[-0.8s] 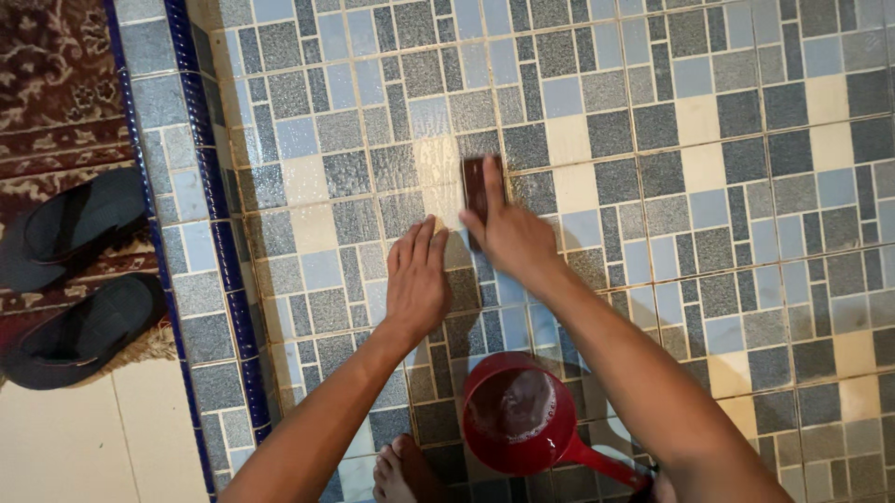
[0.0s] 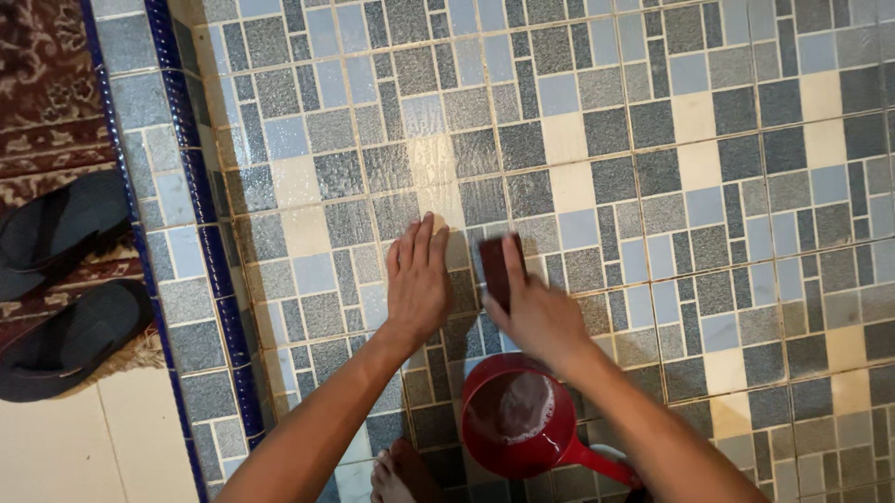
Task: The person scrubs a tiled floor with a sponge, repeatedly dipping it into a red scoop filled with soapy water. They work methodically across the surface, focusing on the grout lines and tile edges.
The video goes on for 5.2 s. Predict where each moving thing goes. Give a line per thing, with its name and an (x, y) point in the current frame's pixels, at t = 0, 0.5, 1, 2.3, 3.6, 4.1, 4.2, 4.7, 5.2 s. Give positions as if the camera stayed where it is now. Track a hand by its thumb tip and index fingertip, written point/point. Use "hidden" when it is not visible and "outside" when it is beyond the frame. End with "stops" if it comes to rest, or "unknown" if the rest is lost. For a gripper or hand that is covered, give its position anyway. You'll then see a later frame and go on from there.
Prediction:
dark brown rectangular scrubbing sponge: (503, 272) (498, 191) (509, 185) (495, 177) (554, 257) (534, 238) (542, 272) (516, 218) (507, 157)
left hand: (435, 271)/(440, 226) (458, 274)/(453, 237) (456, 276)/(451, 240) (444, 278)/(451, 242) (485, 284)/(474, 255) (481, 273)/(475, 238) (486, 266)/(477, 230) (479, 254)/(468, 212) (478, 260)/(468, 220)
right hand: (485, 296)/(517, 229) (480, 220)/(513, 149) (486, 212)/(525, 147) (470, 211)/(508, 140) (536, 288)/(554, 233) (515, 265)/(538, 209) (520, 301)/(542, 245) (495, 246)/(517, 189) (481, 192)/(507, 140)

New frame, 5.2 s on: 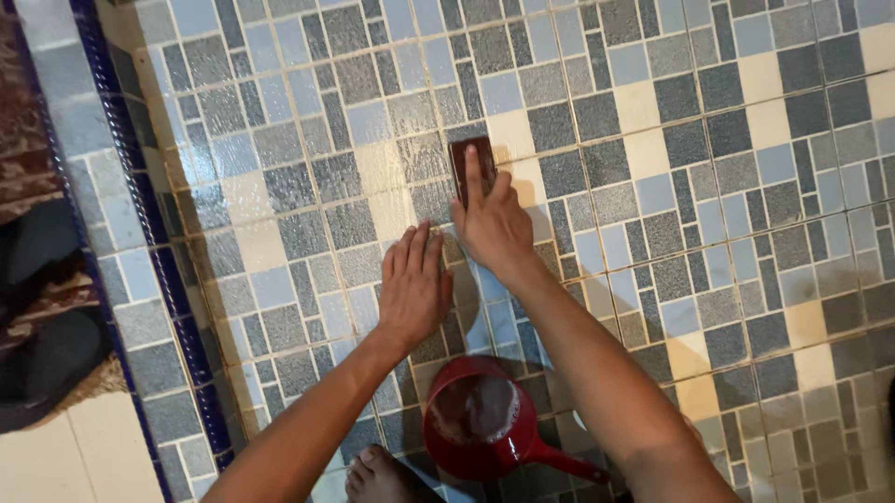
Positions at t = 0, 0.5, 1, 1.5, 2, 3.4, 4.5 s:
dark brown rectangular scrubbing sponge: (474, 172) (489, 217) (508, 271) (520, 253) (528, 207) (514, 274) (511, 250)
left hand: (448, 276)/(436, 235) (445, 273)/(431, 230) (447, 276)/(434, 235) (435, 280)/(432, 227) (452, 226)/(458, 180) (459, 251)/(446, 215) (458, 253)/(445, 218)
right hand: (449, 208)/(474, 156) (469, 247)/(491, 192) (488, 300)/(511, 246) (504, 285)/(526, 230) (514, 241)/(539, 179) (496, 311)/(520, 251) (491, 285)/(516, 225)

